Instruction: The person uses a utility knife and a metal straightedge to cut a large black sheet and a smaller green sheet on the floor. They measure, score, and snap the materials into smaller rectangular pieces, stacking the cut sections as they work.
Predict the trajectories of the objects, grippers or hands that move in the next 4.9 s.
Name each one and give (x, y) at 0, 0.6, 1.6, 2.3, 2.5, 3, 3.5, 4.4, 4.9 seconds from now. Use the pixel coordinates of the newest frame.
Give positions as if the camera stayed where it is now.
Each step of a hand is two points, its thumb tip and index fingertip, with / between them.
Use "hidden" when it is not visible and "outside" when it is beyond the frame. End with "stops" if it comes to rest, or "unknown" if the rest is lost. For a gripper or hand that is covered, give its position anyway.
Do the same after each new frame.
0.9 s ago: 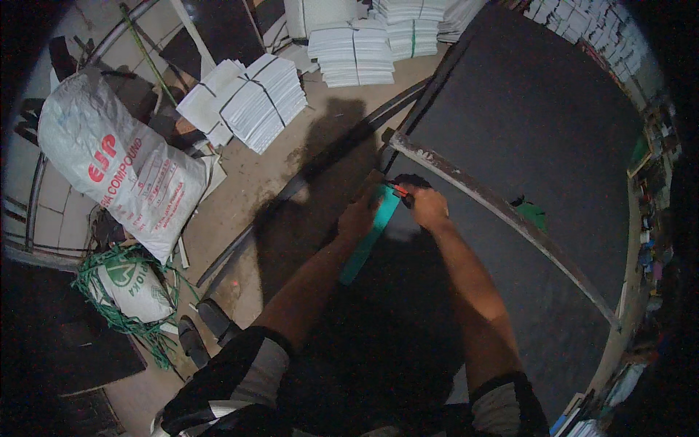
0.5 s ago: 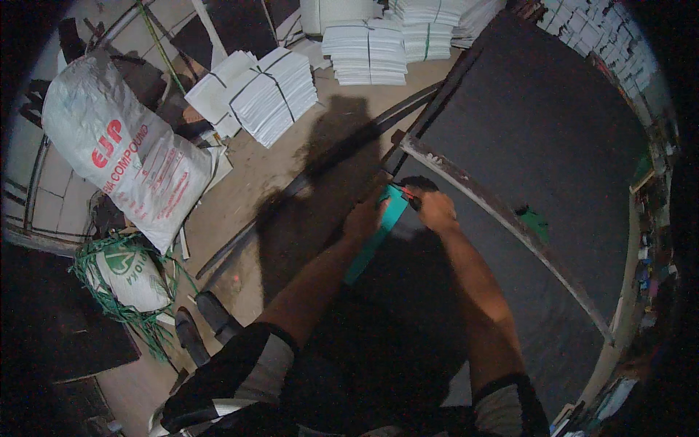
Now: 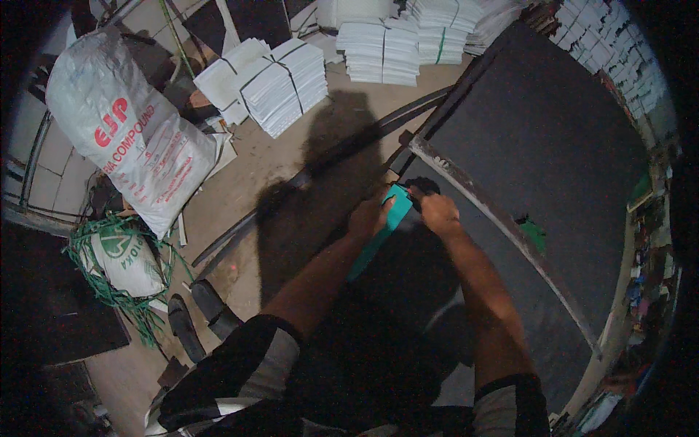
teal green rectangular sheet: (379, 234) (373, 246) (372, 249) (375, 252) (370, 248) (429, 267) (545, 323) hidden (606, 396)
red utility knife: (415, 197) (430, 201) (417, 192) (424, 193) (448, 200) (499, 245) (579, 335) hidden outside
left hand: (392, 202)/(387, 185) (383, 219)/(373, 201) (382, 220)/(372, 203) (386, 219)/(378, 205) (386, 223)/(373, 204) (462, 261)/(465, 231) (533, 304)/(512, 275) unknown
right hand: (427, 208)/(413, 189) (440, 217)/(431, 199) (423, 202)/(416, 192) (429, 202)/(436, 202) (466, 219)/(466, 205) (491, 256)/(494, 255) (572, 333)/(565, 335) unknown

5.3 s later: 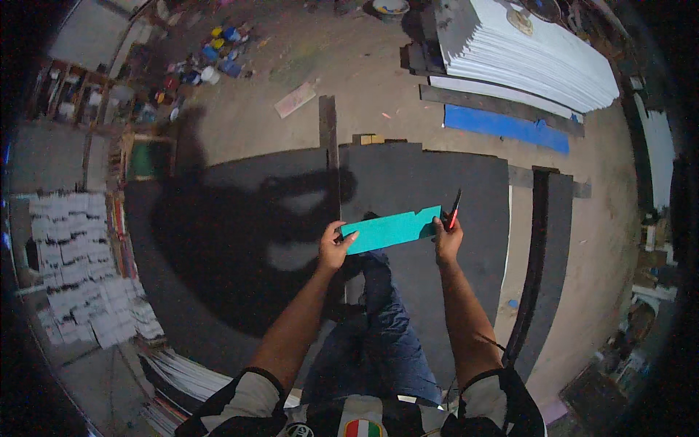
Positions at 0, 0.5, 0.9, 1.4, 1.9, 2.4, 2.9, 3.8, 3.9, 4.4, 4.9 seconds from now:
teal green rectangular sheet: (391, 229) (393, 180) (393, 161) (392, 154) (393, 154) (393, 154) (394, 155) stops
red utility knife: (453, 214) (440, 178) (427, 159) (421, 153) (423, 152) (424, 151) (427, 152) (372, 166) (369, 162) stops
left hand: (356, 235)/(345, 222) (367, 181)/(363, 170) (376, 160)/(373, 153) (374, 153)/(371, 145) (375, 152)/(372, 145) (374, 152)/(371, 145) (386, 153)/(388, 144) (393, 161)/(392, 154) stops
right hand: (434, 218)/(442, 213) (425, 178)/(435, 178) (419, 159)/(427, 160) (416, 153)/(426, 153) (417, 152)/(426, 153) (418, 150)/(425, 154) (420, 152)/(426, 156) (374, 183)/(376, 166) (370, 180)/(373, 161) (367, 176)/(371, 157) (366, 171)/(371, 156)

